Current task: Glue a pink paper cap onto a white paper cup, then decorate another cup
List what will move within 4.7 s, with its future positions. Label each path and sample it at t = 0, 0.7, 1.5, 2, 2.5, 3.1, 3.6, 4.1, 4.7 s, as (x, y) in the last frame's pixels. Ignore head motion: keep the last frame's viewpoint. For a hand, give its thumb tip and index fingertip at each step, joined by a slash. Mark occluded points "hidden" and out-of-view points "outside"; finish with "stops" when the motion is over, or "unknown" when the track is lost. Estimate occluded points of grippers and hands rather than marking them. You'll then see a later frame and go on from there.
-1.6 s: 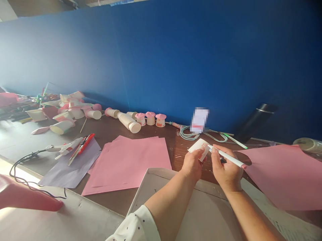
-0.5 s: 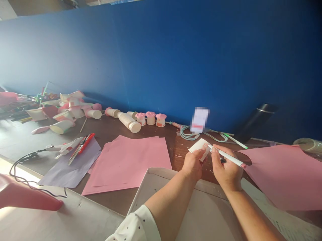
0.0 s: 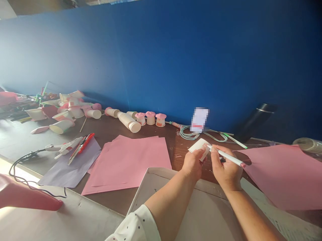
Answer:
right hand: (213, 148)/(213, 146) (213, 149)/(212, 146) (212, 149)/(211, 147) (211, 149)/(210, 148) (211, 149)/(209, 148) (219, 147)/(217, 141) (214, 146)/(214, 143) (212, 146)/(210, 143) (216, 145)/(219, 141)

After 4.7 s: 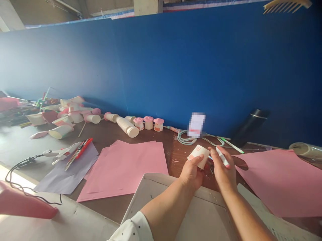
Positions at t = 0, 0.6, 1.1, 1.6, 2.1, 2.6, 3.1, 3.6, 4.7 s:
right hand: (212, 150)/(215, 146) (211, 154)/(211, 149) (209, 154)/(209, 152) stops

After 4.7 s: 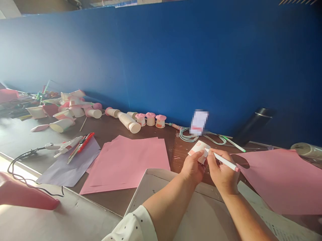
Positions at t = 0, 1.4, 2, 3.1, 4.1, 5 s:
white marker with pink end: (222, 159) (220, 159) (219, 159) (219, 159) (223, 155) (230, 159)
right hand: (210, 152)/(210, 151) (209, 152)/(208, 151) (208, 152)/(208, 151) (208, 152)/(207, 152) (212, 149)/(211, 144) (224, 148)/(219, 144)

